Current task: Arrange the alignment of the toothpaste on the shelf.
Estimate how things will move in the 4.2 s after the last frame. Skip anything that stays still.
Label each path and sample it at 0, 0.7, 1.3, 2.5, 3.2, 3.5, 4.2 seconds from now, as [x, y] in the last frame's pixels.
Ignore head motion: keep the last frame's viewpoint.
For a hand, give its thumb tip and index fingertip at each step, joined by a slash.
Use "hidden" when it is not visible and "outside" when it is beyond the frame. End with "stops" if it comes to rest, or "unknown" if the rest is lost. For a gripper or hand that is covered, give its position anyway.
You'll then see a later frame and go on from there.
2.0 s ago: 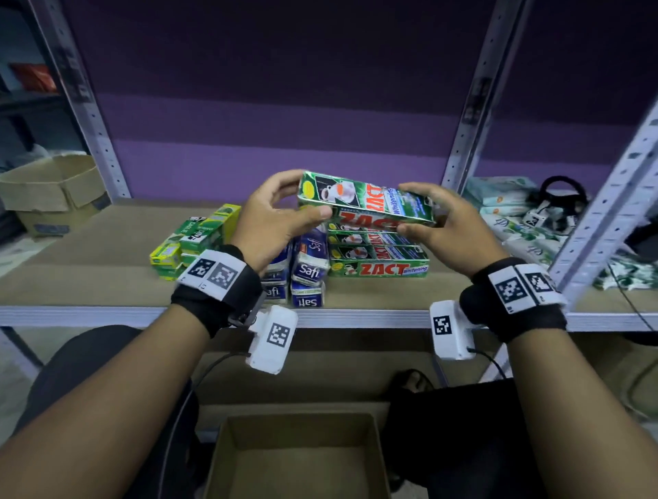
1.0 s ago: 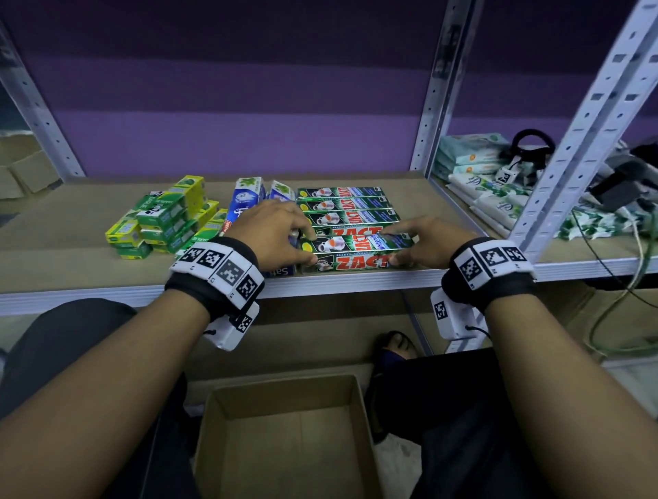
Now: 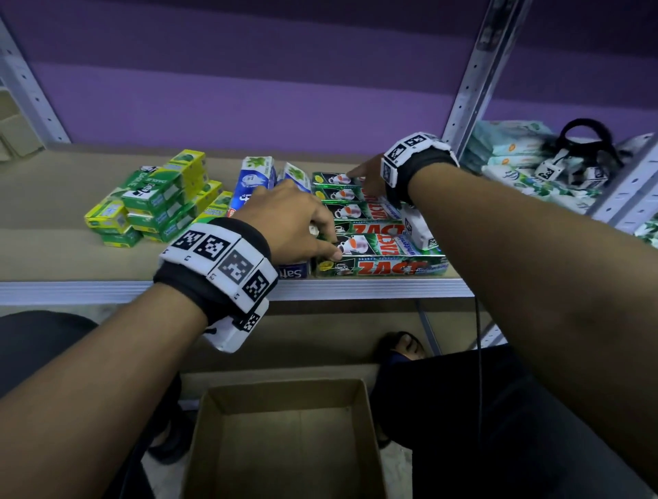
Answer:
green ZACT toothpaste box: [378, 250] [377, 247] [373, 243] [392, 257] stops
blue Safi toothpaste box: [253, 180] [253, 180] [253, 180] [243, 198] [199, 177] [128, 144] outside
blue Safi toothpaste box: [296, 178] [296, 178] [296, 178] [290, 219] [284, 220] [275, 228] [268, 179]
left hand: [346, 253]/[331, 242] [348, 255]/[332, 245] [349, 255]/[333, 246] [271, 207]/[240, 188] [226, 186]/[224, 186] [163, 142]/[165, 153] [57, 135]/[64, 149]
right hand: [371, 192]/[347, 177] [372, 190]/[352, 186] [376, 199]/[354, 192] [274, 207]/[278, 185] [263, 199]/[274, 182] [241, 193]/[251, 183] [268, 204]/[289, 188]

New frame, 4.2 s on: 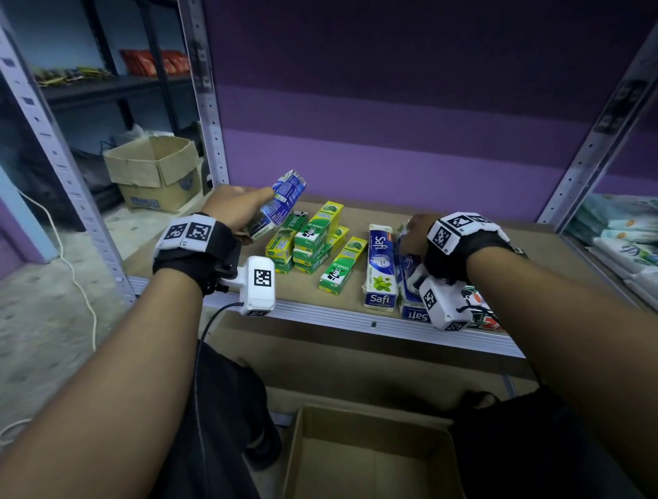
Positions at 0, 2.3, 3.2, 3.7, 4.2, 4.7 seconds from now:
blue Safi toothpaste box: [278, 204] [239, 261] stops
blue Safi toothpaste box: [407, 235] [282, 224] [256, 220] stops
small green and yellow toothpaste box: [319, 225] [319, 225] [327, 212] [279, 187] [229, 209] [231, 227]
small green and yellow toothpaste box: [342, 264] [342, 264] [342, 264] [338, 272] [344, 258] [294, 233]
left hand: [277, 193]/[273, 201] [281, 206]/[285, 206] [328, 210]/[317, 209] [278, 180]/[274, 183] [226, 200]/[230, 204] [217, 226]/[222, 232]
right hand: [393, 252]/[406, 240] [328, 199]/[333, 192] [371, 240]/[373, 233] [327, 258]/[340, 252] [331, 245]/[341, 237] [285, 213]/[289, 210]

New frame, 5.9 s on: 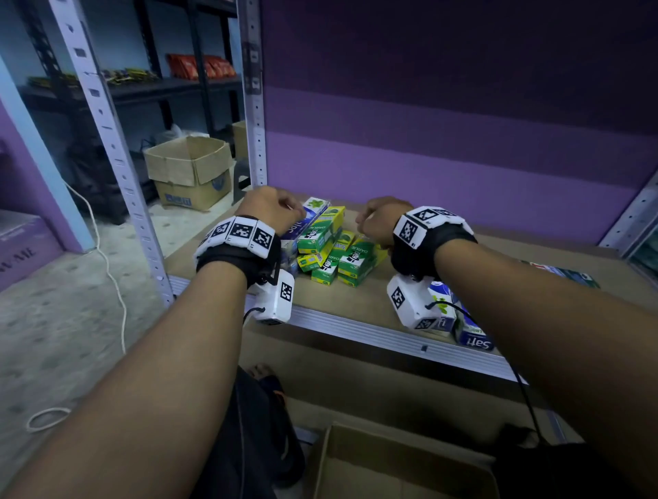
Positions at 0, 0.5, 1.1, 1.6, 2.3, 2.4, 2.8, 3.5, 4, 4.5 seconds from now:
small green and yellow toothpaste box: [321, 228] [321, 228] [321, 228] [321, 228] [330, 197] [309, 198] [271, 215] hidden hidden [267, 247]
small green and yellow toothpaste box: [356, 256] [363, 265] [434, 254] [464, 263] [412, 239] [394, 235] [327, 224] [298, 221] [309, 213] [309, 213]
small green and yellow toothpaste box: hidden hidden [379, 256] [386, 247] [327, 230] stops
left hand: [300, 210]/[302, 211] [313, 214]/[315, 215] [379, 234]/[378, 230] [380, 256]/[384, 239] [334, 190]/[330, 181] [314, 188]/[311, 180] [274, 211]/[273, 203] [271, 218]/[280, 221] [302, 193]/[299, 199] [401, 223]/[401, 222]
right hand: [359, 215]/[361, 221] [362, 239]/[359, 239] [415, 236]/[415, 235] [443, 249]/[441, 247] [394, 225]/[393, 223] [379, 219]/[378, 218] [320, 206]/[318, 204] [309, 206]/[302, 201] [368, 203]/[359, 203] [474, 228]/[462, 229]

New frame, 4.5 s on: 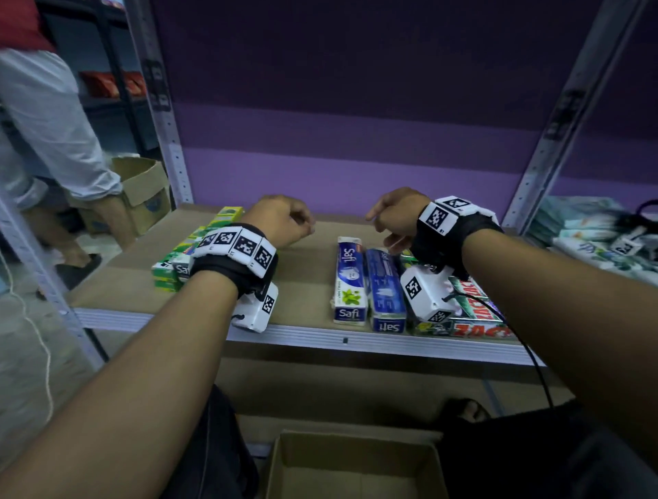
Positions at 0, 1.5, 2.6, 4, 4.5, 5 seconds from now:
blue Safi toothpaste box: [350, 280] [327, 293] [321, 298] [325, 294] [327, 286] [336, 271]
blue Safi toothpaste box: [385, 288] [383, 294] [341, 253] [322, 271] [322, 266] [335, 252]
left hand: [311, 225]/[312, 224] [291, 289]/[312, 263] [280, 293]/[290, 270] [290, 293]/[296, 265] [295, 288]/[298, 259] [308, 275]/[302, 248]
right hand: [377, 222]/[367, 224] [360, 288]/[377, 272] [368, 223]/[361, 233] [343, 306]/[341, 265] [361, 306]/[344, 261] [380, 282]/[370, 242]

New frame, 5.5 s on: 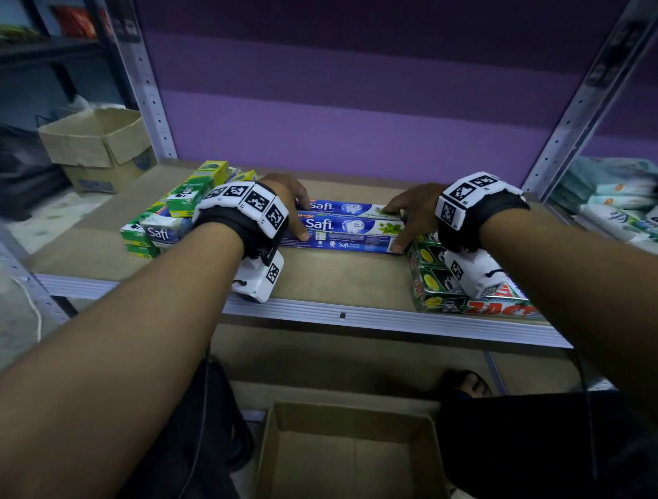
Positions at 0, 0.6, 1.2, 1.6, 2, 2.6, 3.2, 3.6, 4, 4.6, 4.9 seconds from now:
blue Safi toothpaste box: [170, 224] [170, 224] [170, 224] [170, 224] [170, 224] [170, 224] [170, 224] [170, 224] [185, 193] [191, 192] [202, 169]
blue Safi toothpaste box: [347, 209] [350, 205] [347, 204] [306, 212] stops
small green and yellow toothpaste box: [197, 186] [197, 186] [197, 186] [190, 186] [183, 186] [148, 175] [125, 196] [147, 188] stops
small green and yellow toothpaste box: [242, 177] [242, 177] [242, 177] [242, 177] [242, 177] [217, 209] [234, 202] [246, 213] [250, 210] stops
left hand: [307, 236]/[305, 208] [312, 229]/[321, 205] [314, 208]/[317, 202] [257, 181]/[260, 178] [203, 182]/[190, 176] [160, 167]/[151, 172] [152, 196]/[144, 192] [172, 187]/[166, 191] [204, 216]/[191, 200] [191, 214]/[190, 191] [199, 193]/[199, 161]
right hand: [388, 246]/[386, 204] [391, 245]/[389, 203] [391, 242]/[391, 206] [364, 234]/[362, 215] [287, 216]/[285, 202] [211, 193]/[216, 184] [237, 199]/[236, 187] [247, 215]/[253, 205] [259, 210]/[260, 209] [283, 209]/[277, 209] [299, 202]/[293, 196]

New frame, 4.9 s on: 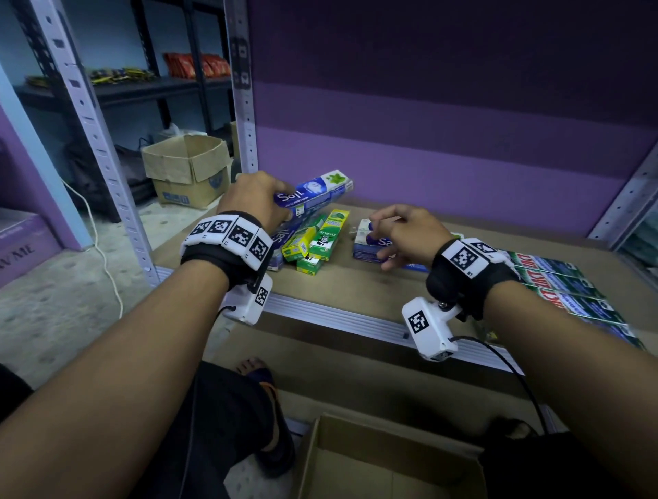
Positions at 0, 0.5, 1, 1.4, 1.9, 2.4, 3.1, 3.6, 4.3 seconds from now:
blue Safi toothpaste box: [285, 237] [285, 237] [285, 237] [285, 237] [285, 237] [285, 237] [297, 226] [292, 229] [286, 226]
blue Safi toothpaste box: [308, 196] [385, 217] [421, 254] [421, 269] [420, 272] [419, 273] [406, 269] stops
left hand: [292, 214]/[295, 188] [334, 223]/[352, 198] [369, 255]/[390, 234] [370, 271]/[388, 249] [372, 263]/[390, 247] [388, 263]/[392, 249] [294, 240]/[290, 236] [281, 259]/[287, 237] [285, 235]/[276, 229]
right hand: [377, 229]/[370, 222] [417, 254]/[433, 191] [447, 277]/[446, 240] [446, 292]/[447, 260] [460, 290]/[449, 259] [460, 289]/[448, 260] [347, 267]/[347, 248] [339, 272]/[338, 253] [342, 274]/[339, 254]

